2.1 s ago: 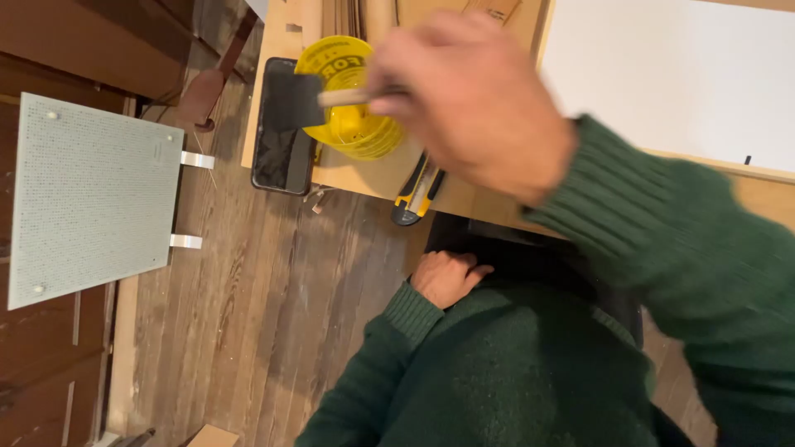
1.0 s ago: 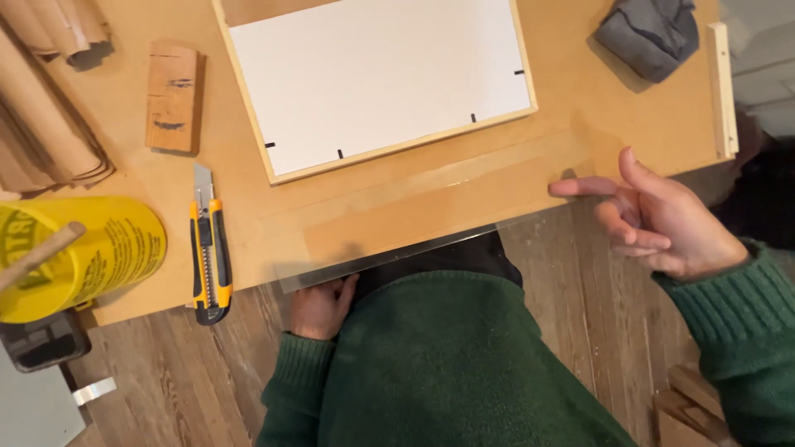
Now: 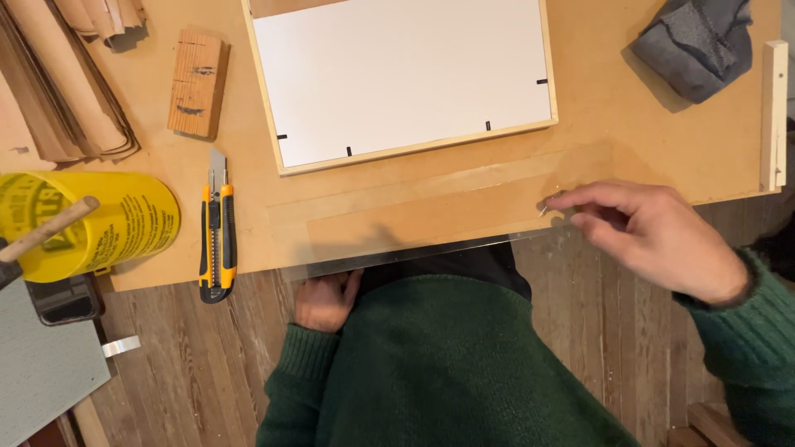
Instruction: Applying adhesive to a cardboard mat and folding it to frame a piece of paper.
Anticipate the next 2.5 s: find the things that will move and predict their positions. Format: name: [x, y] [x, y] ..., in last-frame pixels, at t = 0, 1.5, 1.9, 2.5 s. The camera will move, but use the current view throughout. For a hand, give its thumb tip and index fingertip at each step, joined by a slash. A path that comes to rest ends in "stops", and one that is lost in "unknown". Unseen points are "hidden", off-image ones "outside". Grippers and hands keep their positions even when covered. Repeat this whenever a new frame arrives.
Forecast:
long brown paper tape strip: [430, 221] [428, 127] [451, 104] [452, 99]
left hand: [359, 273]/[351, 278] [283, 244]/[266, 235] [280, 152]/[270, 161] [287, 144]/[272, 155]

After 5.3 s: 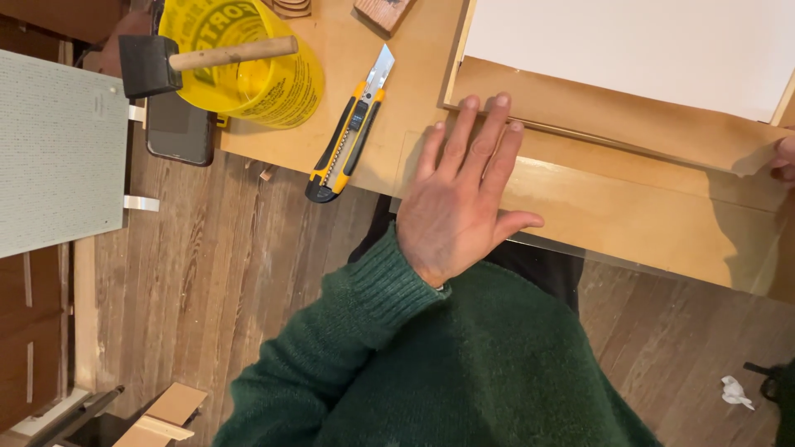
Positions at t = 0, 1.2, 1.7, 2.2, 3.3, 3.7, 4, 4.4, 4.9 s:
long brown paper tape strip: [609, 115] [605, 117] [602, 114] [602, 119] [603, 122] [588, 121] [591, 123] [585, 122] [547, 100]
left hand: [538, 225]/[512, 124] [552, 229]/[531, 127] [564, 229]/[541, 130] [640, 274]/[644, 170] [697, 298]/[717, 208] [640, 277]/[618, 210] [475, 200]/[431, 159] [398, 83]/[377, 78] [417, 84]/[411, 80]

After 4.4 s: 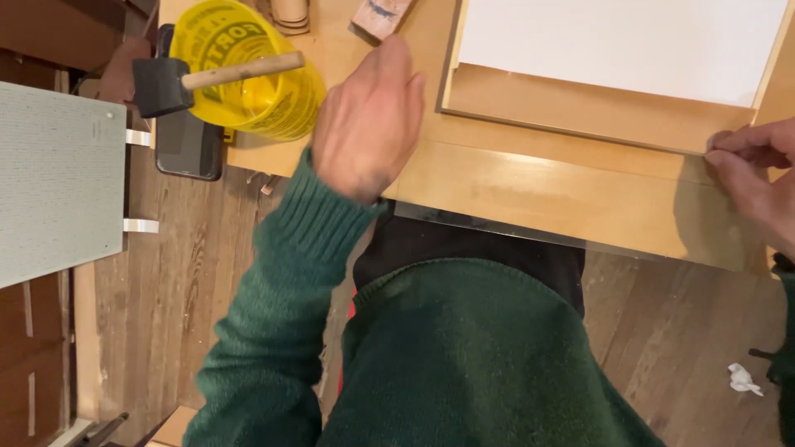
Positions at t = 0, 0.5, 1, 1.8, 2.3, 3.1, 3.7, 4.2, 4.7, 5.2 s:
long brown paper tape strip: [596, 110] [564, 86] [574, 82] [638, 83] [653, 84] [624, 87] [570, 83] [610, 92] stops
left hand: [420, 77]/[399, 74] [434, 80]/[427, 77] [426, 80]/[424, 78] [463, 75]/[445, 82] [470, 77]/[450, 84] [459, 77]/[444, 86] [423, 93]/[424, 90] [442, 86]/[430, 90] [453, 82]/[437, 88] [452, 80]/[436, 86]
right hand: [711, 153]/[720, 154] [583, 116]/[599, 104] [452, 84]/[464, 83] [717, 139]/[730, 128] [758, 155]/[772, 142] [715, 156]/[738, 143] [467, 83]/[462, 83] outside outside outside

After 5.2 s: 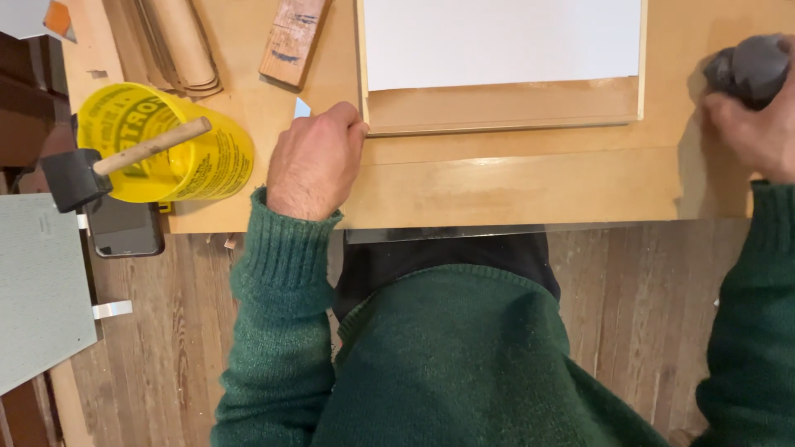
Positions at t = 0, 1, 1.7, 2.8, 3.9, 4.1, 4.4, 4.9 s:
gray cloth: [750, 71] [620, 56] [658, 80] [337, 96] hidden hidden hidden hidden
left hand: [362, 123]/[350, 131] [367, 124]/[346, 136] [364, 123]/[348, 135] [346, 131]/[343, 132] [350, 136]/[340, 140] [347, 137]/[340, 138] [340, 140]/[339, 139] [339, 143]/[337, 146]
right hand: [713, 99]/[762, 46] [593, 100]/[631, 83] [637, 107]/[678, 97] [398, 121]/[415, 78] [471, 84]/[449, 66] [392, 121]/[375, 110] [376, 132]/[361, 119] [380, 27]/[366, 16]

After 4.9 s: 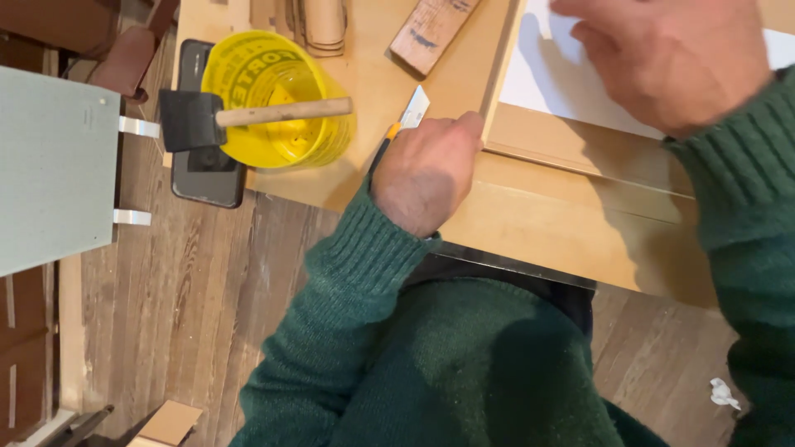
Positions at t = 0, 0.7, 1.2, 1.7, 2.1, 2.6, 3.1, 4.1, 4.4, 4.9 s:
long brown paper tape strip: [627, 153] [627, 153] [627, 153] [627, 153] [627, 153] [627, 153] [627, 153] [579, 86] [567, 62] outside
wooden picture frame with white backing: [609, 106] [609, 106] [609, 106] [609, 106] [609, 106] [609, 106] [609, 106] [683, 55] [722, 69] [768, 86]
left hand: [472, 143]/[465, 143] [504, 143]/[487, 148] [504, 142]/[486, 143] [514, 146]/[481, 140] [507, 147]/[479, 142] [478, 147]/[477, 144] [486, 163]/[467, 119] [524, 65]/[506, 10] [591, 44]/outside [588, 37]/outside
right hand: [579, 38]/[568, 21] [628, 223]/[745, 156] outside [751, 217]/outside [761, 225]/outside [553, 174]/[609, 123] [667, 87]/[716, 51] outside [749, 145]/outside [646, 237]/[708, 164]

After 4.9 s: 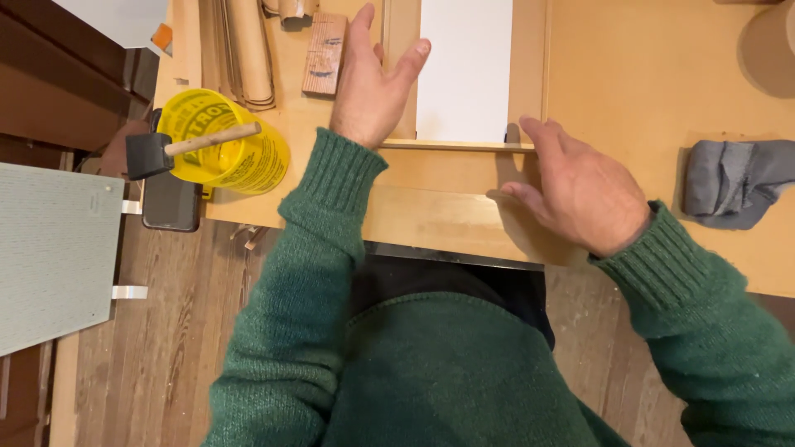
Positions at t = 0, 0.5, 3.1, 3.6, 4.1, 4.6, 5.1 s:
wooden picture frame with white backing: [465, 31] [450, 47] stops
left hand: [423, 46]/[367, 4] [404, 103]/[347, 45] [416, 263]/[408, 280] [410, 264]/[411, 274] [394, 276]/[395, 265] [398, 215]/[397, 184] [381, 223]/[389, 215]
right hand: [508, 187]/[533, 119] [564, 28]/outside unknown

